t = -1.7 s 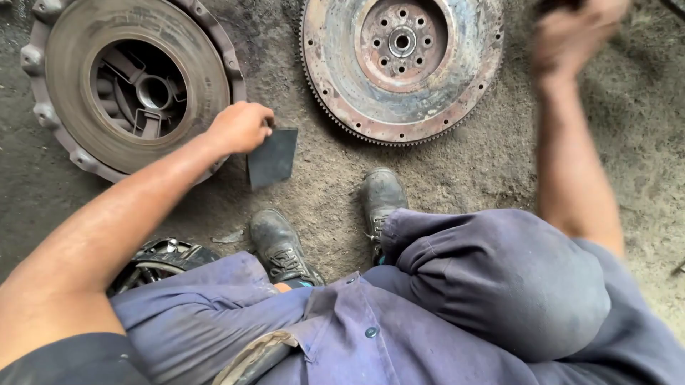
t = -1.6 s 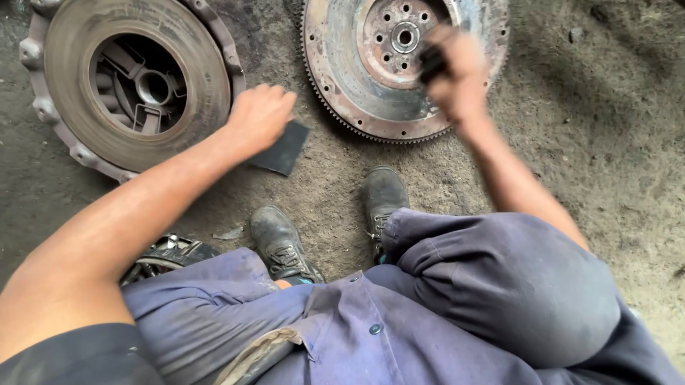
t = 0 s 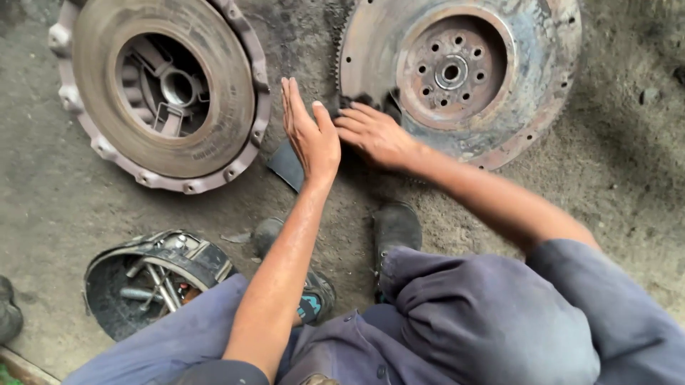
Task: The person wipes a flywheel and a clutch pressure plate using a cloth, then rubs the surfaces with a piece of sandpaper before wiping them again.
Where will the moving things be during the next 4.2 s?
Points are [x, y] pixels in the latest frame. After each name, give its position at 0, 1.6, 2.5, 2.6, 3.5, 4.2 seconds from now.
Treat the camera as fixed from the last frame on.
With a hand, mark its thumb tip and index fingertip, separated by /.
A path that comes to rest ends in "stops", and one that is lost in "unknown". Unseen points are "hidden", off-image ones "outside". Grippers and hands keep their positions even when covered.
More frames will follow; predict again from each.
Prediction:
black patterned cloth: [362, 107] [537, 18] hidden hidden hidden [563, 115]
left hand: [318, 106]/[293, 82] [388, 121]/[383, 85] [395, 134]/[387, 90] [397, 133]/[388, 88] [394, 125]/[385, 81] [361, 94]/[355, 70]
right hand: [353, 143]/[334, 127] [554, 32]/[554, 24] unknown

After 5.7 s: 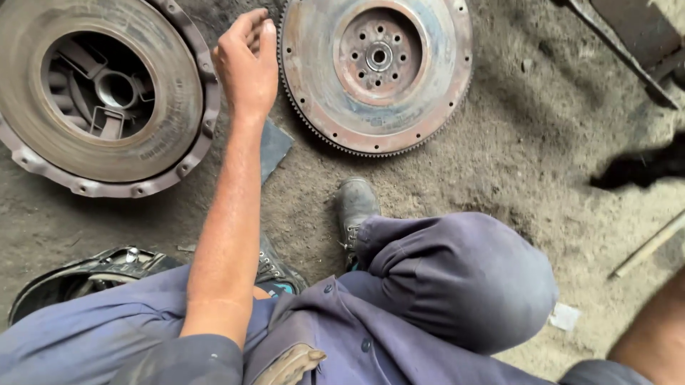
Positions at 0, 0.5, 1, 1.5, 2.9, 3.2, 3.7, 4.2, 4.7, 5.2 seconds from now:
black patterned cloth: [645, 166] [598, 99] [553, 135] [548, 123] hidden [457, 50] outside outside [498, 22] [442, 25]
left hand: [269, 26]/[264, 12] [361, 149]/[372, 124] [380, 160]/[371, 130] [373, 165]/[366, 138] [305, 80]/[293, 59] [316, 95]/[296, 61] [316, 108]/[304, 72] [318, 109]/[305, 68] stops
right hand: [641, 131]/[654, 118] outside/[680, 102] [624, 145]/[618, 141] [639, 150]/[607, 120] unknown

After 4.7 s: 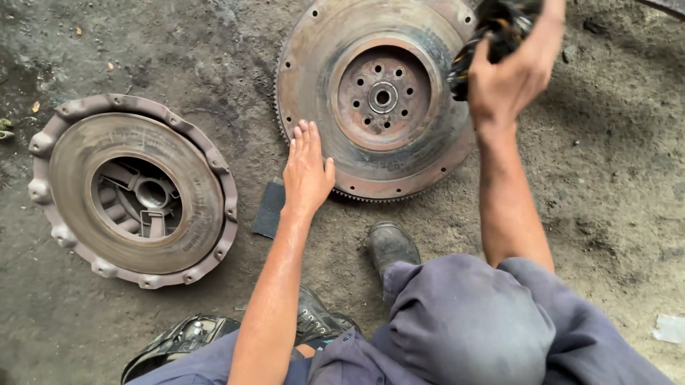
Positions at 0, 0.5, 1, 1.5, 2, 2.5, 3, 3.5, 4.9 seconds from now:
black patterned cloth: [492, 37] [439, 42] [374, 22] [320, 6] [426, 141] [441, 37] [398, 62] [389, 131] [375, 60]
right hand: [499, 38]/[533, 6] [425, 66]/[455, 12] [344, 10]/[351, 20] [329, 18]/outside [434, 157]/[428, 130] [447, 42]/[452, 7] [406, 71]/[404, 38] [404, 143]/[380, 125] [389, 67]/[382, 58]

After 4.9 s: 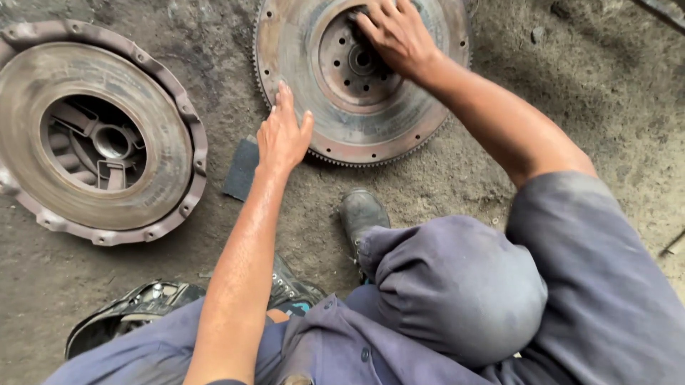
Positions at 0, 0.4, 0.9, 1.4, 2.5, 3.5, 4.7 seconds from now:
black patterned cloth: [360, 24] [383, 69] [411, 65] [477, 113] [371, 133] outside [291, 77]
left hand: [308, 113]/[278, 79] [309, 113]/[281, 80] [313, 114]/[288, 80] [380, 170]/[366, 137] [215, 115]/[205, 102] [375, 190]/[376, 200] [354, 144]/[362, 144]
right hand: [373, 33]/[367, 22] [383, 91]/[392, 75] [424, 45]/[430, 33] [490, 103]/[503, 88] [344, 155]/[331, 136] outside [286, 68]/[282, 43]

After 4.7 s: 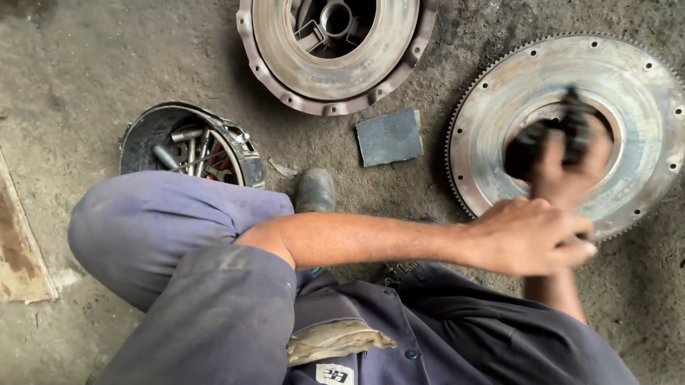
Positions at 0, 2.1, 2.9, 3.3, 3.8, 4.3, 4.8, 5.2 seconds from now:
black patterned cloth: [551, 141] [652, 80] [503, 207] [612, 185] [512, 172] [590, 120] [549, 134] outside
left hand: [581, 249]/[568, 247] [469, 264]/[480, 247] [453, 266]/[463, 259] [462, 271]/[470, 264] [449, 284]/[447, 279] [452, 265]/[461, 260] [450, 264]/[457, 260] [439, 266]/[449, 262]
right hand: [558, 133]/[582, 118] [653, 88]/outside [501, 239]/[508, 217] [592, 209]/[621, 190] [537, 191]/[543, 175] [564, 107]/[617, 105] [527, 134]/[534, 122] [587, 207]/[600, 213]

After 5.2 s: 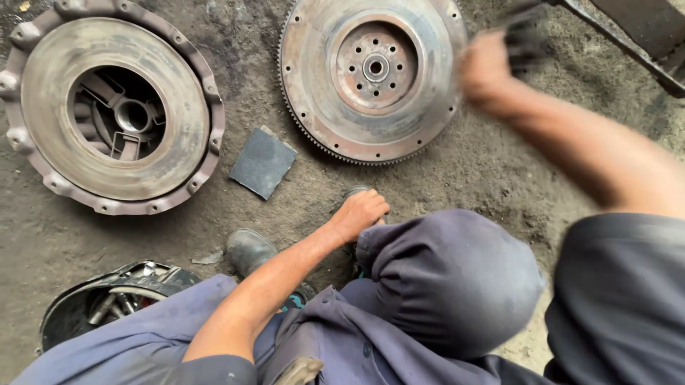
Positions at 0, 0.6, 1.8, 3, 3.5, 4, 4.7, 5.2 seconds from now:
black patterned cloth: [522, 41] [351, 108] [432, 101] [362, 65] [418, 117] [345, 85] [386, 110] [440, 143]
left hand: [379, 222]/[382, 212] [371, 124]/[328, 73] [435, 112]/[430, 81] [361, 94]/[363, 61] [403, 116]/[426, 107] [352, 119]/[353, 112] [371, 123]/[378, 105] [418, 143]/[436, 133]
right hand: [437, 84]/[449, 80] [349, 86]/[341, 103] [472, 147]/[474, 162] [505, 116]/[478, 109] [525, 138]/[494, 128] [517, 141]/[479, 136] [525, 136]/[487, 136] [567, 129]/[545, 133]

